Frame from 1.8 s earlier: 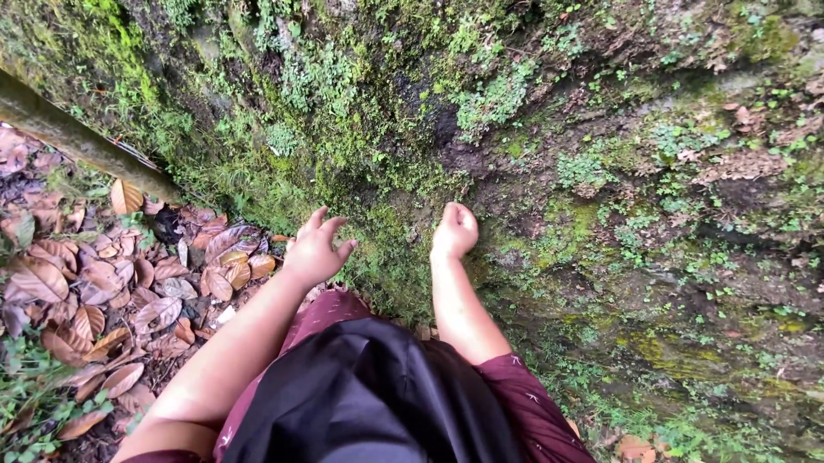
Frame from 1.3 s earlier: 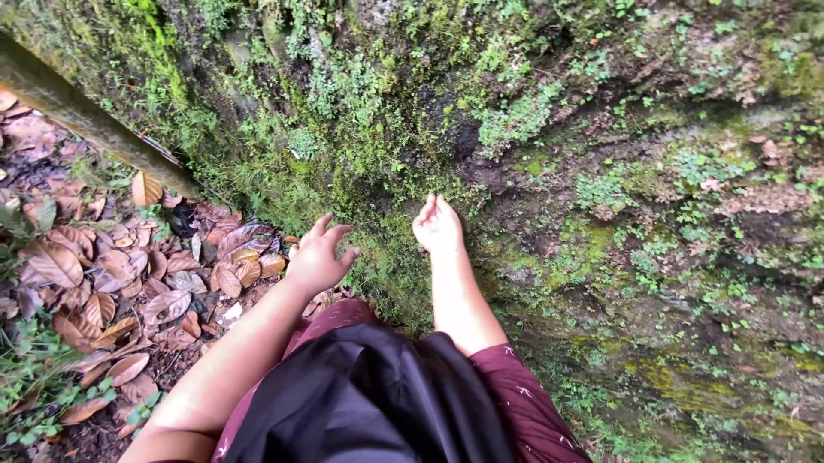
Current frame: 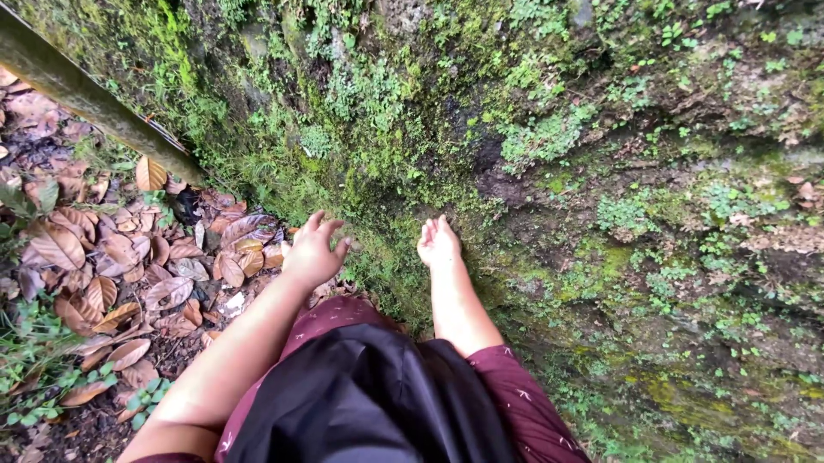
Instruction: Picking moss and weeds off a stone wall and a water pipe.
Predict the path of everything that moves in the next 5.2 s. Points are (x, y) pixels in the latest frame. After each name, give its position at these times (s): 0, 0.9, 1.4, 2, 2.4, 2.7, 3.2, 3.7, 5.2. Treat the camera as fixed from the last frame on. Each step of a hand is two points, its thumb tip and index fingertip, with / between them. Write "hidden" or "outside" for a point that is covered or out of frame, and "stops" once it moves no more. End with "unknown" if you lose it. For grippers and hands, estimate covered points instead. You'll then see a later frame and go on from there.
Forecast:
left hand: (349, 242)/(339, 222) (297, 201)/(294, 175) (281, 190)/(277, 163) (260, 194)/(256, 168) (252, 193)/(249, 166) (250, 175)/(244, 141) (243, 170)/(235, 137) (244, 170)/(237, 137) outside
right hand: (443, 216)/(431, 218) (415, 171)/(411, 180) (380, 172)/(376, 168) (394, 142)/(376, 151) (375, 152)/(369, 151) (341, 144)/(353, 116) (413, 95)/(412, 93) (335, 121)/(337, 125) outside

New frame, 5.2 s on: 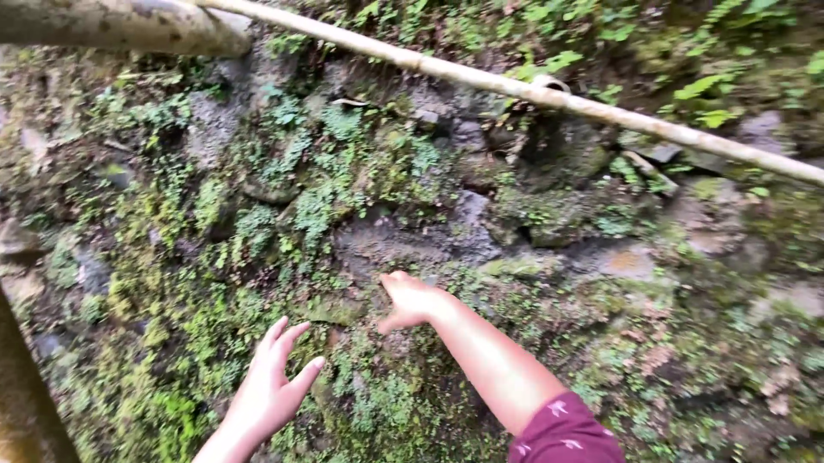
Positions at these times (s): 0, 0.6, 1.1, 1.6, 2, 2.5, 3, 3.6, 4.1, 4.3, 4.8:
left hand: (321, 361)/(304, 321) (463, 230)/(468, 161) (537, 91)/(535, 58) (518, 70)/(519, 34) (511, 75)/(508, 33) (525, 87)/(491, 11) (522, 89)/(487, 14) (523, 87)/(487, 16) stops
right hand: (376, 316)/(382, 283) (603, 227)/(585, 183) (643, 71)/(641, 59) (556, 84)/(543, 70) (589, 23)/(588, 19) (558, 39)/(551, 4) (570, 14)/(562, 16) outside (545, 34)/(530, 28) outside (556, 54)/(552, 49)

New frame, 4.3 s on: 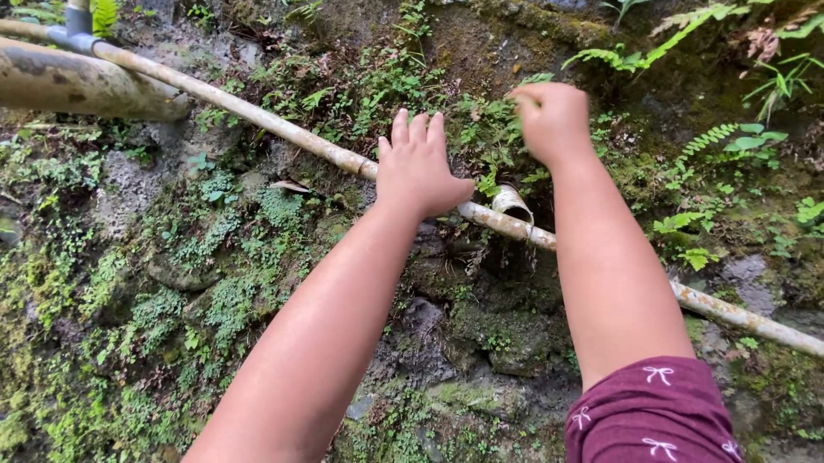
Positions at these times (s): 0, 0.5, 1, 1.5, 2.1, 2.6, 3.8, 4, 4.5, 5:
small leafy weed: (488, 184) (488, 184) (488, 184) (488, 184) (488, 184) (483, 170) (474, 172) (475, 167) (594, 106) hidden
left hand: (465, 186)/(431, 109) (467, 186)/(433, 114) (463, 183)/(434, 119) (465, 183)/(436, 119) (455, 167)/(434, 118) (454, 164)/(439, 120) (453, 162)/(438, 122) (452, 162)/(439, 123) (455, 166)/(441, 125) (456, 166)/(443, 130)
right hand: (520, 101)/(510, 94) (510, 155)/(508, 148) (514, 119)/(500, 134) (498, 178)/(491, 154) (494, 136)/(509, 148) (491, 188)/(500, 172) (486, 205)/(482, 165) (490, 196)/(490, 176) (577, 115)/(570, 105) (526, 183)/(567, 172)

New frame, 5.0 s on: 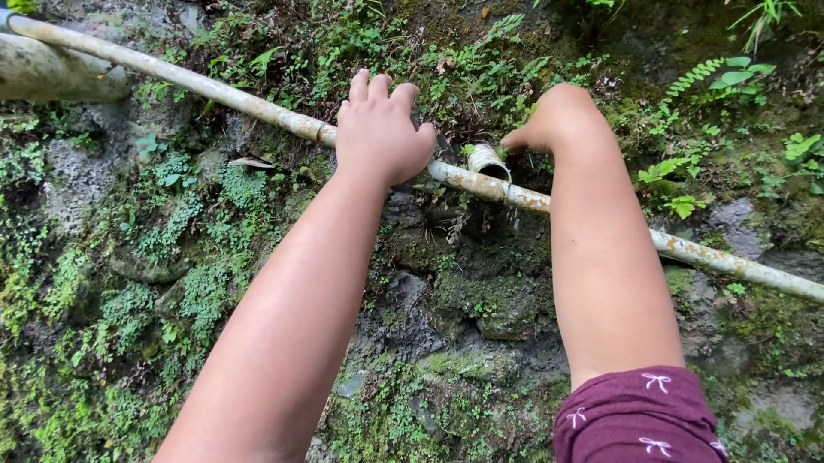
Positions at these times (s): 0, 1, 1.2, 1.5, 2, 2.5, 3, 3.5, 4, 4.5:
pale green fern frond: (505, 26) (505, 26) (505, 26) (505, 26) outside hidden hidden hidden hidden hidden
clump of moss and weeds: hidden hidden hidden hidden hidden hidden hidden hidden (455, 29) (409, 87)
left hand: (425, 127)/(408, 89) (424, 128)/(400, 70) (422, 132)/(397, 71) (421, 133)/(396, 69) (419, 132)/(395, 65) (420, 133)/(395, 64) (420, 133)/(386, 64) (418, 131)/(387, 61) (414, 130)/(383, 59) (387, 123)/(357, 39)
right hand: (504, 142)/(546, 127) (516, 90)/(501, 85) (509, 32)/(505, 28) (471, 86)/(448, 68) (518, 0)/(518, 6) (462, 85)/(458, 57) (498, 27)/(491, 19) (456, 82)/(436, 71) (455, 46)/(462, 58) (413, 114)/(415, 80)

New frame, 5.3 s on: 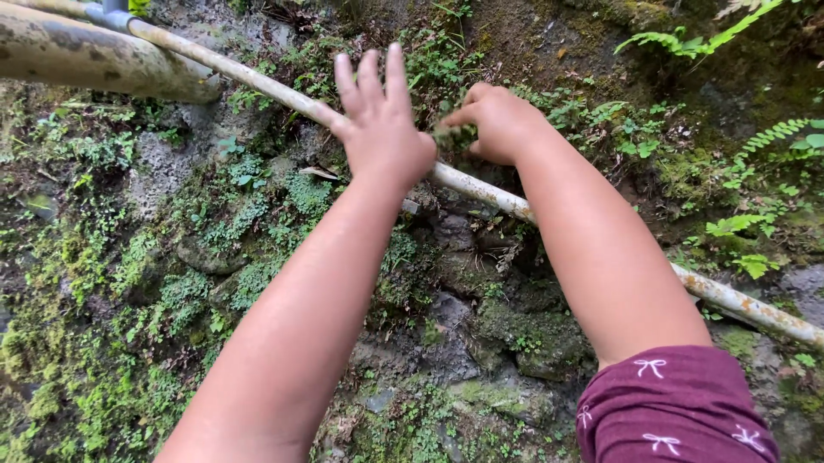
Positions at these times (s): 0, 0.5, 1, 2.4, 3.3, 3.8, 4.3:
clump of moss and weeds: (453, 126) (500, 89) (494, 126) (417, 284) hidden hidden hidden
left hand: (413, 141)/(388, 44) (403, 142)/(374, 74) (405, 142)/(378, 77) (402, 143)/(378, 79) (403, 143)/(376, 80) (434, 136)/(440, 47) (473, 150)/(453, 90)
right hand: (473, 154)/(441, 124) (509, 89)/(502, 82) (504, 162)/(536, 139) (480, 180)/(465, 170) (516, 73)/(500, 70) (532, 164)/(532, 154) (516, 189)/(524, 175)

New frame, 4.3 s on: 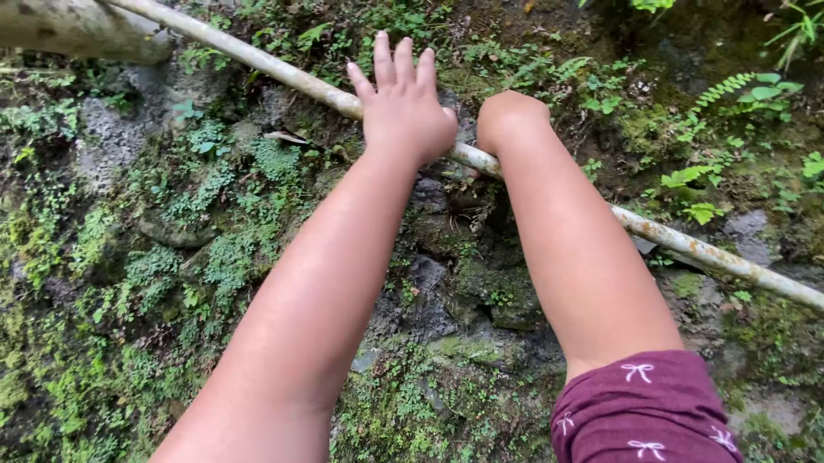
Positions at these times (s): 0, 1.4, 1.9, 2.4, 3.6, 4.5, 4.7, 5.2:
bright green fern sprig: (686, 176) (686, 176) (673, 178) (665, 170) (682, 190) (729, 146) (718, 154) (697, 133)
left hand: (444, 109)/(422, 46) (447, 96)/(428, 65) unknown
right hand: (487, 150)/(495, 136) (734, 210)/(741, 182) (678, 168)/(689, 160) (666, 171)/(676, 165) (679, 204)/(693, 227) (757, 158)/(770, 160) (754, 170)/(765, 171) (685, 132)/(688, 159)

